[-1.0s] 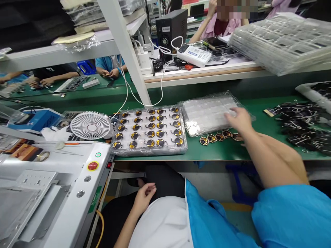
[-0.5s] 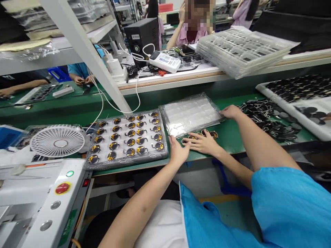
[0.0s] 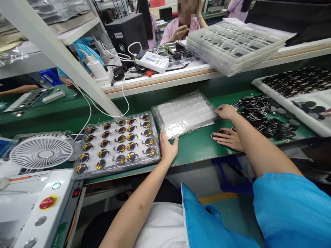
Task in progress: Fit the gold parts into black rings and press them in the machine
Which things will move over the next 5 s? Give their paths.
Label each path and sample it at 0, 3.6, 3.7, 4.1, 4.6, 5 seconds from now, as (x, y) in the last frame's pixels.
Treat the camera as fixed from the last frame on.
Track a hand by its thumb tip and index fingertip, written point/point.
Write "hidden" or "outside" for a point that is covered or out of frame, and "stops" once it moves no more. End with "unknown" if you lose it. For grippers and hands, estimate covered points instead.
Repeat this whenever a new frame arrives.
right hand: (213, 112)/(214, 116) (125, 220)/(134, 216) (125, 222)/(134, 216) (126, 221)/(135, 216) (111, 238)/(120, 232) unknown

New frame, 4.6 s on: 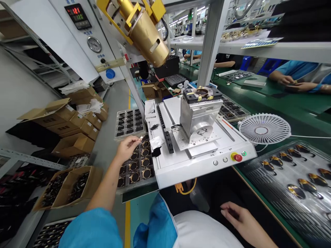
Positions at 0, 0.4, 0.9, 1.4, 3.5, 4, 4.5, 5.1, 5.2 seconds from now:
gold ring casing: (202, 92) (202, 92) (200, 90) (257, 131) (214, 194) (231, 201) (208, 194) (230, 213) (228, 209)
gold ring casing: (140, 139) (172, 142) (183, 95) (203, 91) hidden hidden hidden hidden hidden
black disc with flex cable: (292, 152) hidden hidden hidden (303, 148) (238, 188) (210, 172) (228, 179) (231, 183)
left hand: (141, 140)/(139, 143) (170, 150)/(169, 151) (183, 104)/(180, 106) (209, 104)/(205, 100) (217, 202)/(213, 187) (235, 213)/(235, 183) (210, 203)/(207, 172) (232, 227)/(231, 185) (232, 228)/(230, 184)
right hand: (221, 208)/(220, 211) (228, 106)/(227, 102) (198, 94)/(196, 88) (264, 134)/(257, 127) (295, 146)/(290, 143) (242, 187)/(238, 189) (214, 142)/(218, 143) (230, 178)/(223, 176) (232, 179)/(226, 179)

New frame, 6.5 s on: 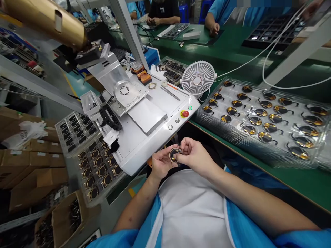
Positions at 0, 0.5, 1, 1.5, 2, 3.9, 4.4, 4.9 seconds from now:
gold ring casing: (175, 155) (174, 154) (175, 154) (162, 147) (165, 148) hidden hidden hidden
gold ring casing: hidden hidden hidden hidden hidden hidden (82, 159) (86, 138)
black disc with flex cable: (175, 154) (174, 154) (175, 154) (162, 147) (165, 148) hidden hidden hidden
left hand: (177, 165)/(171, 148) (177, 164)/(169, 147) (179, 162)/(169, 148) (165, 154)/(159, 141) (173, 154)/(155, 137) (157, 151)/(155, 148) (85, 151)/(83, 152) (85, 145)/(88, 143)
right hand: (174, 156)/(183, 151) (172, 155)/(181, 148) (170, 152)/(181, 153) (158, 113)/(168, 116) (164, 144)/(172, 144) unknown

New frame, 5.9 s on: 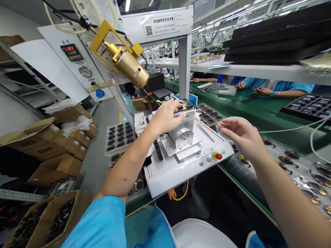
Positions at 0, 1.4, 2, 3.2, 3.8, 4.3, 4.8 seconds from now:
gold ring casing: (219, 127) (210, 194) (207, 201) (204, 203) (193, 199) (215, 213) (216, 215)
black disc with flex cable: (250, 155) (250, 155) (251, 150) (212, 186) (197, 180) (211, 179) (217, 188)
left hand: (184, 113)/(183, 109) (215, 201)/(209, 185) (212, 210)/(205, 193) (204, 208)/(207, 185) (194, 208)/(193, 181) (221, 231)/(215, 188) (221, 234)/(219, 196)
right hand: (219, 130)/(221, 124) (230, 172)/(229, 165) (249, 149)/(252, 149) (216, 182)/(216, 186) (203, 147)/(209, 144) (211, 181)/(206, 179) (218, 189)/(215, 187)

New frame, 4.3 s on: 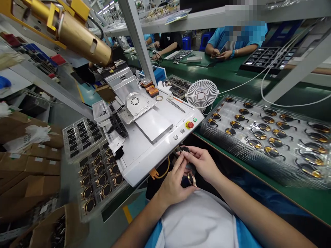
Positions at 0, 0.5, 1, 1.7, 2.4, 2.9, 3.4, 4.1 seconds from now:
gold ring casing: (191, 179) (192, 181) (179, 168) (181, 171) (180, 170) (177, 164) (170, 163) (173, 162)
black disc with flex cable: (184, 151) (190, 157) (191, 164) (182, 169) (182, 169) (178, 164) (171, 163) (173, 162)
left hand: (198, 192)/(188, 158) (198, 195)/(192, 164) (182, 178)/(176, 159) (184, 183)/(176, 163) (185, 182)/(175, 162) (181, 172)/(171, 158) (175, 169)/(160, 150) (179, 168)/(166, 150)
right hand: (183, 153)/(180, 152) (189, 159)/(188, 157) (187, 165)/(192, 165) (179, 171)/(188, 166) (175, 171)/(185, 167) (172, 166)/(182, 165) unknown

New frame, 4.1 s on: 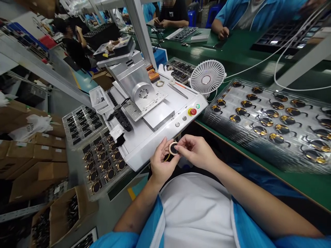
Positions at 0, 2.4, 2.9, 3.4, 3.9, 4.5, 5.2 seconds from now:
gold ring casing: hidden (123, 52) (120, 56) (150, 55) (206, 111) (200, 123) (195, 125)
gold ring casing: hidden (98, 135) (90, 117) (115, 48) (118, 47) (118, 47) (112, 43)
left hand: (180, 154)/(167, 137) (103, 141)/(109, 139) (95, 128)/(102, 123) (119, 50)/(127, 64) (129, 71)/(125, 60) (121, 57)/(123, 61) (155, 137)/(154, 127)

